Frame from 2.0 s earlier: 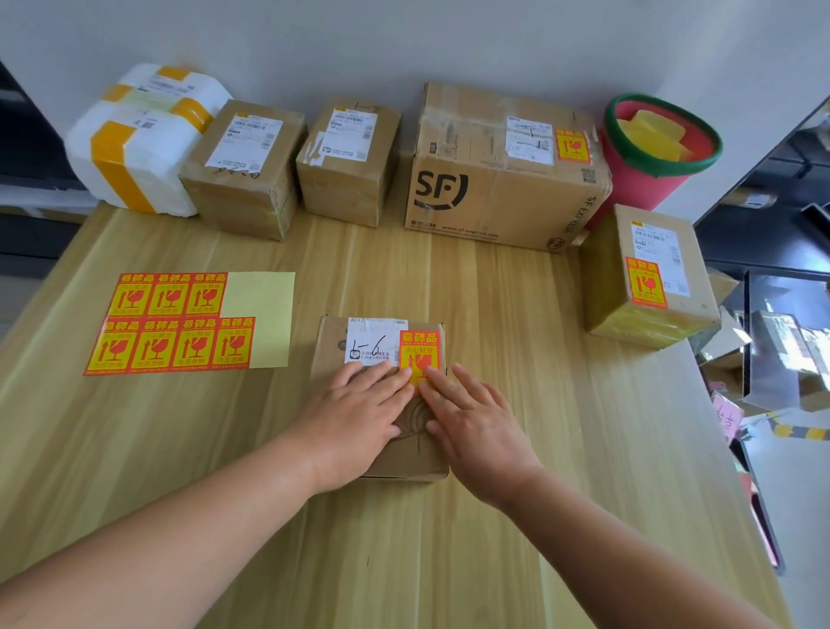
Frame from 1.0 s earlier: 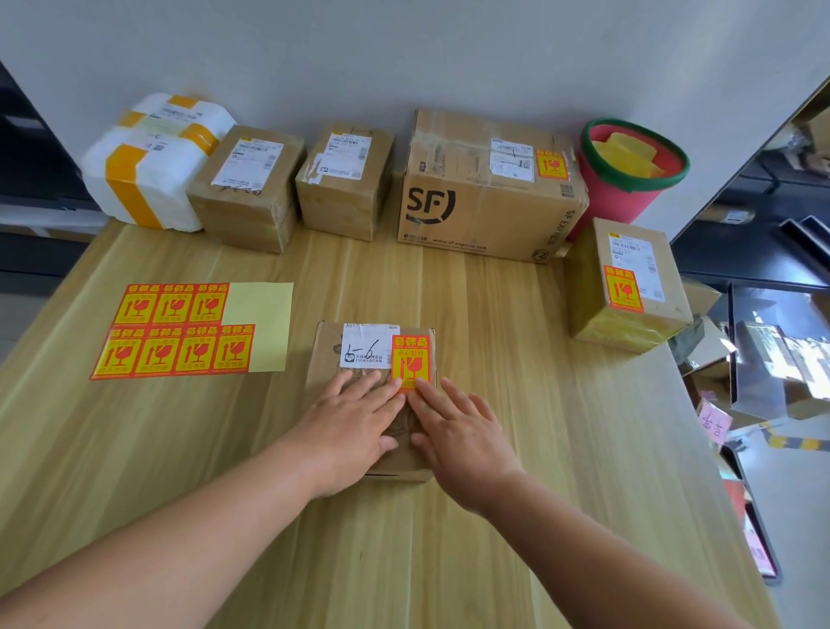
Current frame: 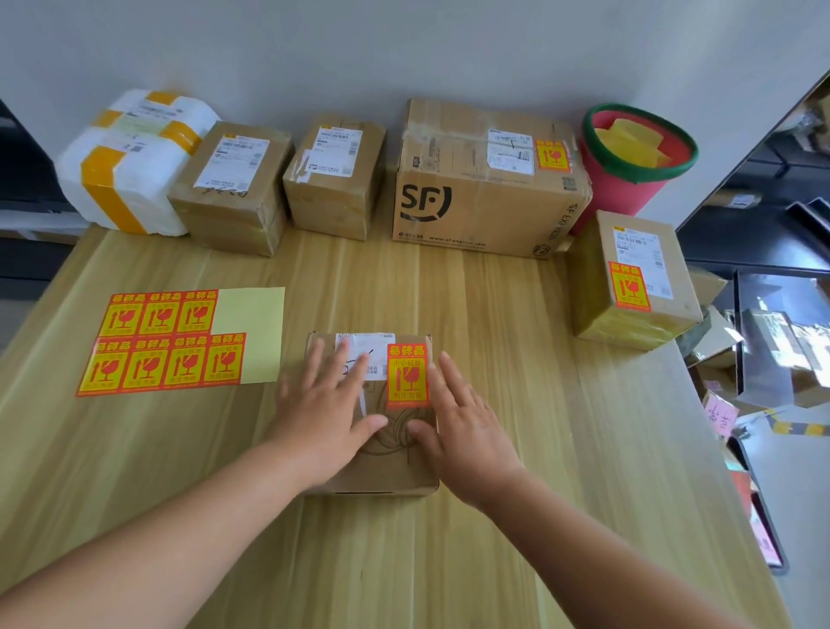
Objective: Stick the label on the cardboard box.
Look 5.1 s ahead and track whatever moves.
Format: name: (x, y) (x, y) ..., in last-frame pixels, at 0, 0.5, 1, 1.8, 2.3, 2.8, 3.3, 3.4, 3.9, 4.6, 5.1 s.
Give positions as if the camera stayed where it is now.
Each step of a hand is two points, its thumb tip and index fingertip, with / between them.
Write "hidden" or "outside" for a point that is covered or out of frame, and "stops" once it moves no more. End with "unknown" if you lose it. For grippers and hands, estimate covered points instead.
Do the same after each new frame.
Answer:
cardboard box with leaf print marked 5-6: (371, 411) (446, 367) (505, 289) (538, 282) stops
cardboard box marked 1-8: (335, 176) (335, 176) (335, 176) (335, 176) (335, 176) (335, 176) (338, 183) (333, 194) (348, 290) (356, 337) (356, 337)
left hand: (389, 406)/(365, 345) (451, 423)/(417, 332) (460, 319)/(486, 285) (473, 306)/(484, 262) (279, 238)/(270, 187) (288, 185)/(282, 138) (308, 206)/(299, 178) (305, 217)/(298, 191) (306, 322)/(301, 299) (216, 352)/(189, 320) (184, 337)/(166, 276)
right hand: (406, 416)/(428, 354) (455, 438)/(494, 355) (524, 331)/(547, 286) (517, 314)/(526, 276) (335, 246)/(350, 203) (325, 195)/(357, 156) (341, 204)/(371, 182) (342, 214)/(368, 191) (366, 330)/(390, 295) (261, 367)/(281, 308) (212, 324)/(243, 286)

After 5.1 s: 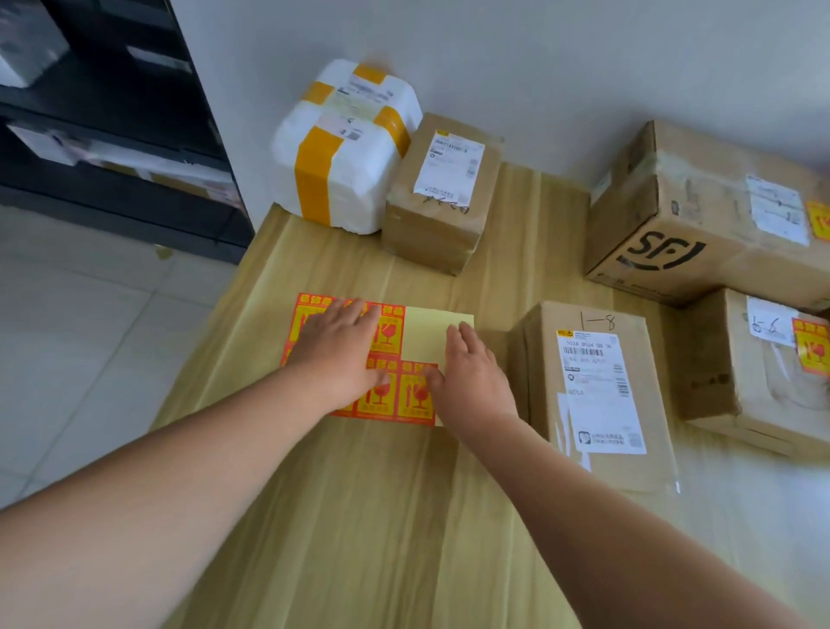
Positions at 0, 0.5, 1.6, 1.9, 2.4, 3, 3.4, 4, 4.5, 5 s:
sheet of red and yellow fragile stickers: (380, 362) (373, 358) (466, 390) (517, 394) (536, 420) (514, 449) (485, 435) (429, 394) (400, 386) (409, 411)
red and yellow fragile sticker: (386, 328) (386, 326) (471, 348) (551, 349) (609, 304) (595, 344) (573, 333) (520, 323) (517, 342) (496, 331)
red and yellow fragile sticker: hidden hidden (396, 352) (447, 337) (507, 356) (511, 364) (488, 356) (405, 349) (354, 362) (349, 364)
left hand: (393, 369)/(376, 292) (391, 365)/(381, 291) (490, 312)/(485, 308) (480, 323)/(503, 327) (556, 309)/(570, 310) (550, 311)/(585, 324) (510, 301)/(548, 304) (391, 307)/(409, 314) (348, 325)/(358, 316) (488, 325)/(489, 315)
right hand: (428, 361)/(456, 319) (415, 354)/(431, 321) (521, 290)/(504, 276) (610, 272)/(585, 264) (571, 306)/(563, 269) (580, 298)/(558, 312) (581, 290)/(554, 313) (564, 303)/(540, 311) (551, 324)/(528, 330) (523, 315)/(501, 322)

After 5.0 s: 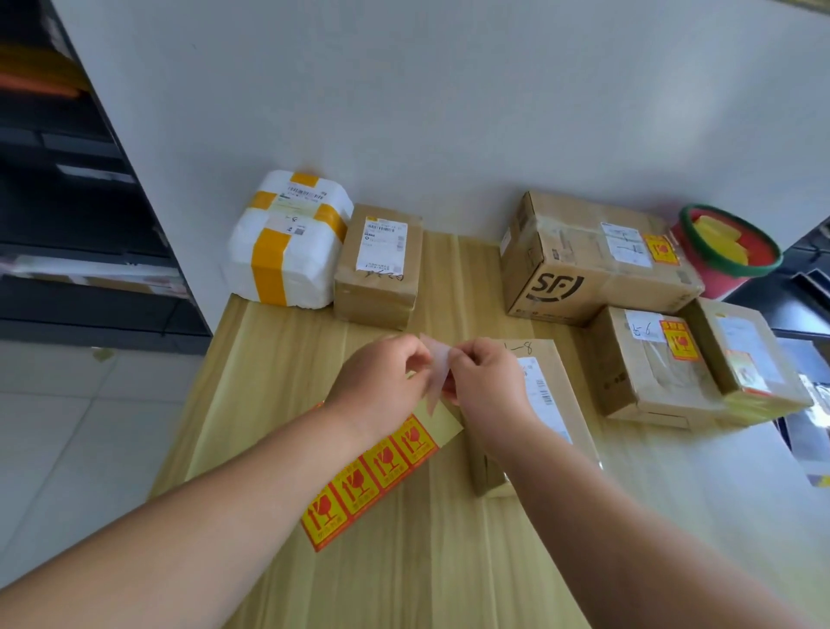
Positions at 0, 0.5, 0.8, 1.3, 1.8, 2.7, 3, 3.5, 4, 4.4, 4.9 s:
red and yellow fragile sticker: (437, 371) (478, 392) (539, 380) (590, 394) (546, 442) (521, 446) (521, 446) (521, 446) stops
left hand: (432, 368)/(431, 360) (484, 371)/(477, 374) (523, 358)/(529, 361) (571, 376)/(572, 379) (522, 433)/(519, 415) (494, 433)/(496, 427) (492, 437)/(496, 428) (497, 429)/(498, 428) (508, 476)/(495, 441) (519, 482)/(504, 464) (511, 498)/(507, 478)
right hand: (456, 355)/(441, 364) (491, 359)/(472, 372) (565, 359)/(566, 364) (600, 378)/(602, 387) (556, 430)/(573, 436) (543, 435)/(533, 427) (540, 434)/(532, 428) (526, 437)/(524, 423) (540, 458)/(524, 438) (537, 478)/(522, 450) (547, 506)/(526, 464)

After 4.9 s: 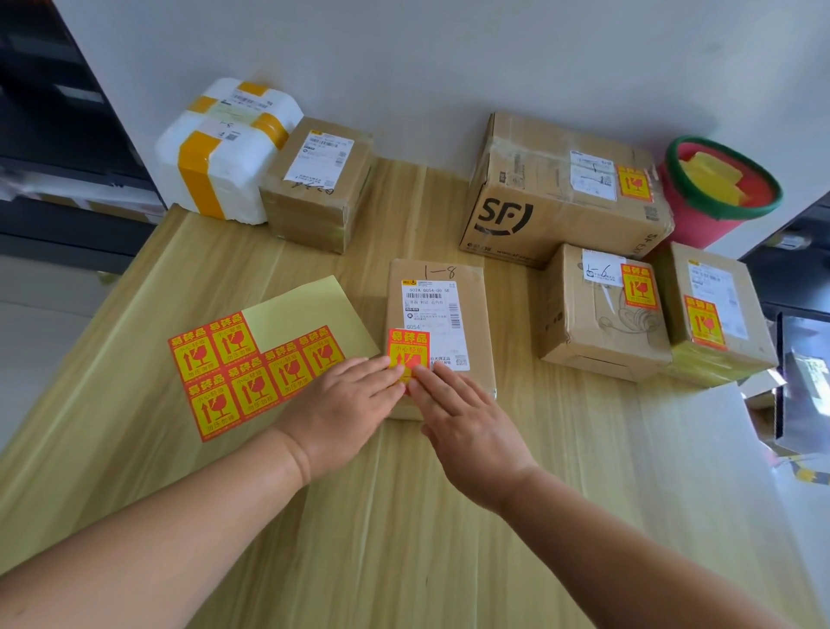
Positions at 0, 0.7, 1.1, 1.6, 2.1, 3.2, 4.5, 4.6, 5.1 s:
cardboard box marked 1-8: (438, 337) (438, 337) (438, 337) (482, 331) (519, 290) (534, 288) stops
taped cardboard box with white shipping label: (316, 182) (316, 182) (316, 182) (316, 182) (316, 182) (316, 182) (396, 392) (405, 419) (416, 436)
red and yellow fragile sticker: (407, 359) (407, 359) (407, 359) (456, 353) (499, 301) (505, 296) stops
left hand: (382, 406)/(393, 392) (397, 359)/(401, 317) (400, 393)/(387, 364) (458, 377)/(454, 328) (488, 319)/(487, 294) (268, 204)/(248, 174) (339, 500)/(342, 441) (353, 528)/(354, 473) (339, 492)/(323, 444)
right hand: (429, 424)/(416, 382) (409, 385)/(416, 334) (427, 401)/(429, 375) (486, 402)/(479, 359) (531, 332)/(524, 289) (328, 221)/(358, 190) (402, 483)/(415, 454) (415, 515)/(428, 488) (421, 502)/(451, 480)

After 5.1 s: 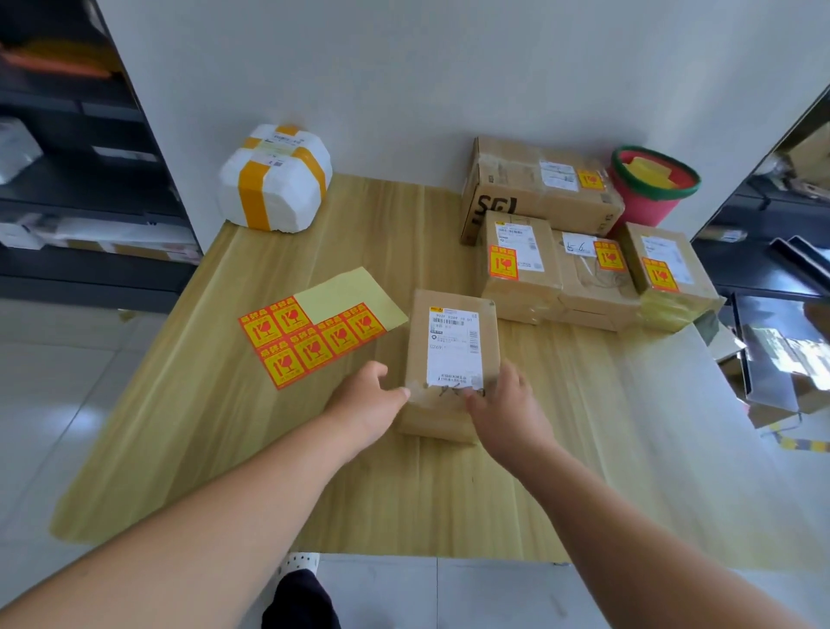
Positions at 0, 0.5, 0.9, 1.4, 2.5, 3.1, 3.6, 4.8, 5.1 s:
sheet of red and yellow fragile stickers: (319, 324) (319, 324) (317, 325) (315, 317) (432, 262) (435, 274) (357, 253) (318, 338) (318, 338)
red and yellow fragile sticker: (288, 315) (288, 315) (291, 313) (289, 303) (446, 194) (467, 190) (376, 197) (345, 258) (347, 236)
left hand: (406, 385)/(385, 363) (305, 318)/(289, 296) (291, 313)/(272, 292) (266, 305)/(273, 298) (439, 187)/(452, 177) (438, 183)/(462, 174) (307, 201)/(321, 191) (317, 251)/(321, 255) (354, 245)/(346, 246)
right hand: (467, 386)/(485, 375) (336, 322)/(357, 295) (315, 338)/(342, 309) (320, 329)/(342, 303) (451, 174)/(441, 183) (488, 179)/(470, 190) (406, 193)/(387, 198) (369, 258)/(354, 255) (363, 250)/(351, 243)

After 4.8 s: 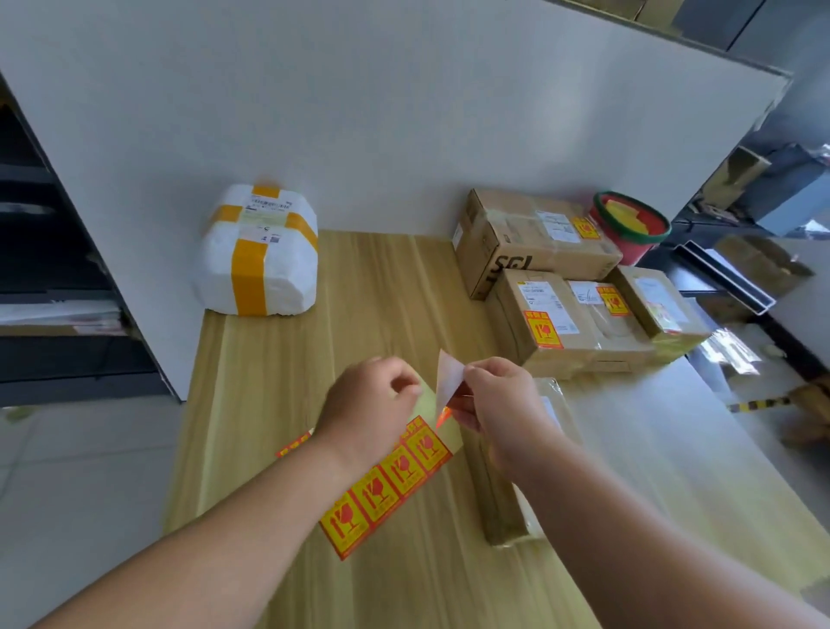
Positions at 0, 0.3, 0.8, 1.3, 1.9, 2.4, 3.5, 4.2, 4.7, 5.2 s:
red and yellow fragile sticker: (447, 385) (475, 375) (588, 405) (641, 414) (552, 481) (540, 489) stops
left hand: (416, 383)/(419, 386) (487, 386)/(471, 385) (566, 384)/(571, 393) (621, 396)/(631, 401) (529, 478)/(539, 474) (520, 488)/(528, 483) (514, 488)/(525, 484) (524, 482)/(522, 466) (522, 513)/(515, 480) (529, 541)/(527, 512)
right hand: (470, 379)/(455, 379) (487, 385)/(474, 379) (609, 372)/(587, 389) (642, 406)/(657, 412) (560, 473)/(569, 466) (546, 479)/(550, 468) (545, 483)/(546, 469) (561, 476)/(554, 461) (558, 501)/(535, 470) (572, 554)/(545, 510)

